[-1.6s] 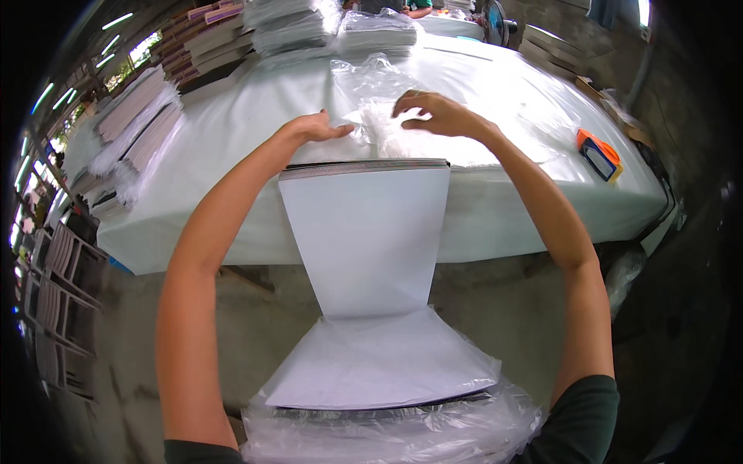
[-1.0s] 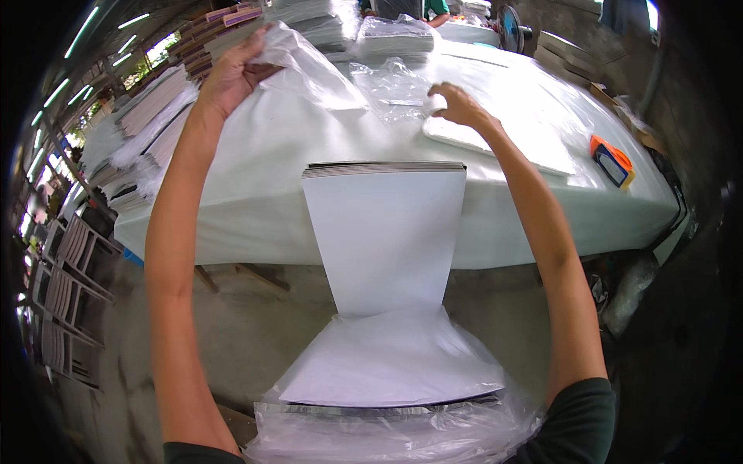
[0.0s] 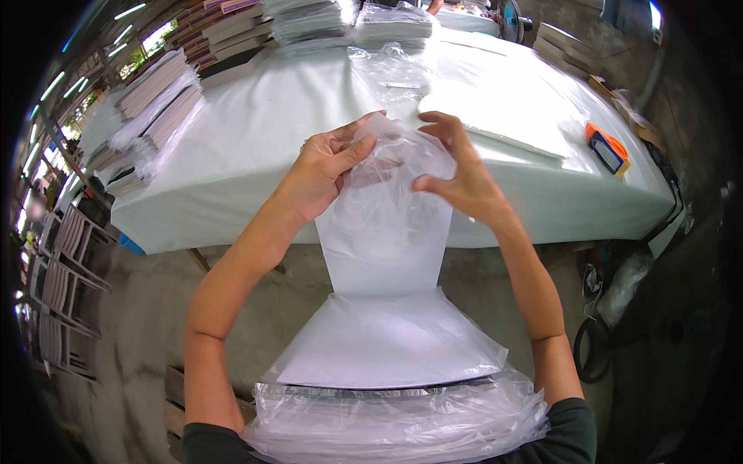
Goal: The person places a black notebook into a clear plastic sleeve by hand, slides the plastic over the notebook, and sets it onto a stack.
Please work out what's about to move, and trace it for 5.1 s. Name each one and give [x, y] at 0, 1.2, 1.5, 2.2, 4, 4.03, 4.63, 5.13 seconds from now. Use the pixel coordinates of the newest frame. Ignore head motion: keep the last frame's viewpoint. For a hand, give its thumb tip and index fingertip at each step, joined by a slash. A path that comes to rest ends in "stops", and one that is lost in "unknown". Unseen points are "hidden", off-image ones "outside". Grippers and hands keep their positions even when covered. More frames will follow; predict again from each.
clear plastic sleeve: [385, 186] [393, 226] [403, 221] [412, 215] [391, 253] [390, 249] [388, 230] [402, 238]
left hand: [371, 135]/[383, 119] [438, 133]/[451, 99] [343, 246]/[349, 205] [302, 176]/[295, 160] [378, 218]/[385, 178] [372, 218]/[379, 177] [374, 227]/[369, 167] [382, 225]/[384, 183]
right hand: [420, 158]/[426, 134] [405, 208]/[413, 161] [465, 152]/[470, 174] [497, 228]/[491, 218] [410, 234]/[404, 225] [407, 230]/[401, 223] [422, 205]/[431, 227] [433, 200]/[448, 216]

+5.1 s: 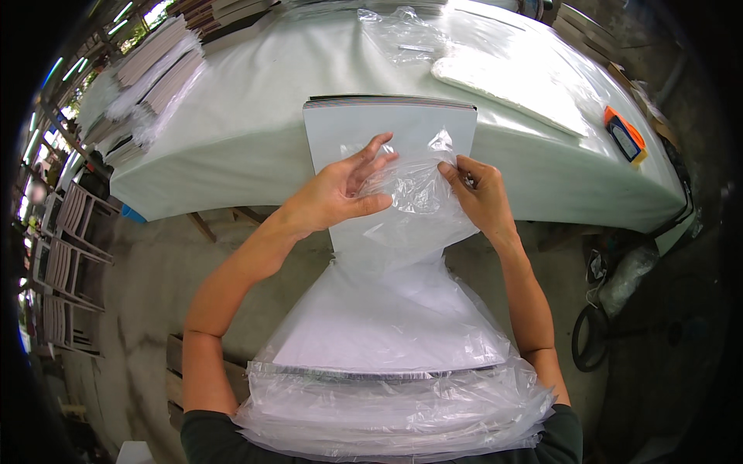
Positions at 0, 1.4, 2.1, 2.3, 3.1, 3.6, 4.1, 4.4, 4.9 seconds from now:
clear plastic sleeve: [409, 203] [401, 223] [377, 219] [368, 224] [346, 238] [353, 255] [373, 239] [368, 242] [394, 278]
left hand: [388, 188]/[392, 144] [387, 180]/[385, 125] [388, 175]/[393, 136] [322, 114]/[309, 71] [361, 177]/[367, 161] [292, 179]/[321, 189] [251, 172]/[277, 156] [260, 149]/[280, 125] [332, 301]/[383, 269]
right hand: [444, 165]/[458, 183] [467, 200]/[479, 201] [431, 224]/[423, 220] [438, 243]/[437, 235] [456, 206]/[420, 182] [442, 231]/[415, 214] [428, 206]/[413, 202] [415, 285]/[406, 280] [497, 240]/[481, 240]

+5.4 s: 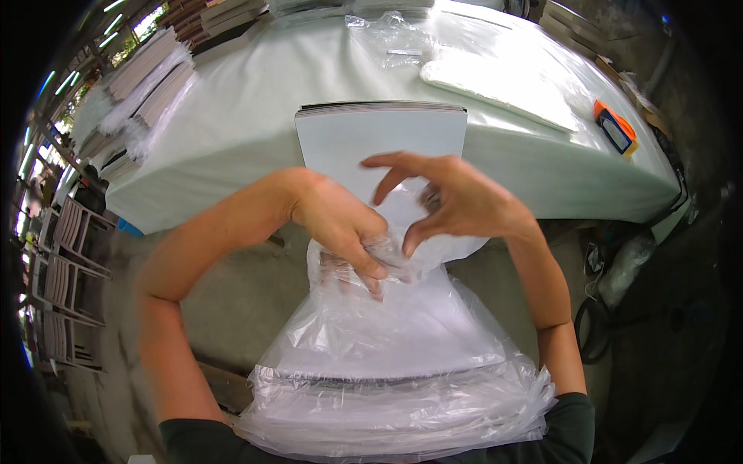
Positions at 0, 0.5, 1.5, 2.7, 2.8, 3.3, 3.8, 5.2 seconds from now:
clear plastic sleeve: [377, 278] [368, 296] [390, 191] [392, 252] [386, 304] [390, 328] stops
clear plastic sleeve: hidden hidden hidden [437, 280] [465, 274] [493, 245] [459, 194] [380, 176]
black and white notebook: [381, 186] [381, 186] [381, 186] [393, 248] [386, 303] [390, 327] stops
left hand: [385, 276]/[394, 280] [264, 252]/[297, 271] [288, 157]/[276, 120] [319, 259]/[326, 262] [322, 270]/[326, 269] [368, 208]/[343, 130] [374, 180]/[395, 180] [250, 131]/[252, 103]
right hand: [407, 246]/[387, 187] [475, 324]/[462, 325] [475, 157]/[479, 113] [456, 253]/[451, 253] [449, 260]/[446, 263] [488, 208]/[483, 166] [489, 151]/[489, 116] [478, 165]/[476, 152]

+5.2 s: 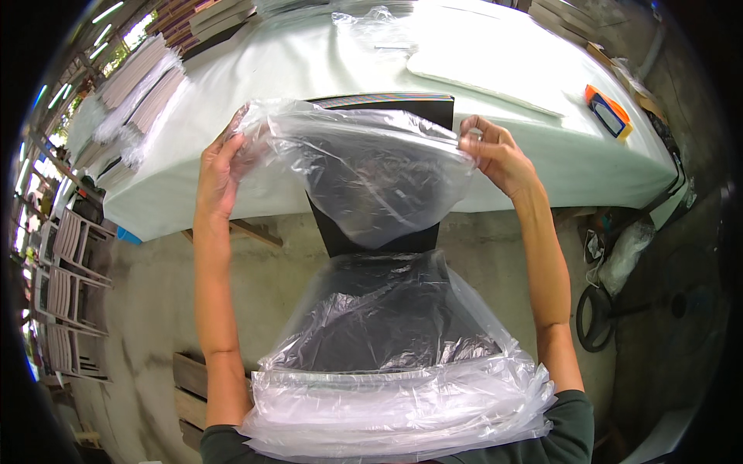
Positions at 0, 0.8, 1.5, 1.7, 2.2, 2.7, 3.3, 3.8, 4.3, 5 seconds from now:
clear plastic sleeve: [366, 168] [376, 180] [393, 183] [391, 190] [358, 224] [409, 222] [328, 206] [374, 181] [368, 181] [368, 206]
black notebook: [374, 180] [374, 180] [374, 180] [374, 180] [374, 180] [374, 180] [374, 180] [374, 180] [374, 195] [371, 211]
left hand: [238, 133]/[239, 106] [320, 144]/[360, 140] [342, 165]/[359, 152] [352, 171]/[362, 152] [362, 177]/[391, 179] [389, 224]/[390, 199] [221, 224]/[238, 230] [296, 170]/[300, 181] [263, 146]/[263, 142] [267, 183]/[281, 185]
right hand: [463, 150]/[461, 138] [400, 164]/[394, 145] [427, 160]/[443, 180] [427, 166]/[443, 181] [392, 201]/[378, 191] [419, 154]/[429, 156] [450, 178]/[416, 195] [463, 145]/[459, 110] [483, 167]/[475, 123] [475, 170]/[463, 161]

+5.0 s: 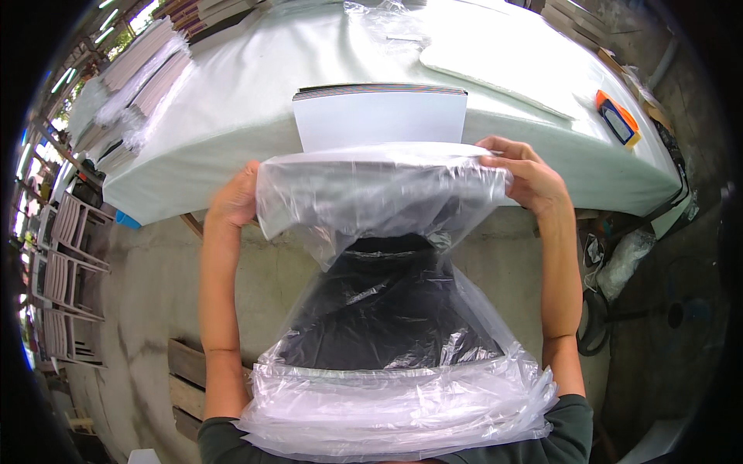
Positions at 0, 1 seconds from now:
left hand: [273, 169]/[287, 170] [320, 241]/[328, 244]
right hand: [489, 167]/[477, 158] [450, 245]/[448, 237]

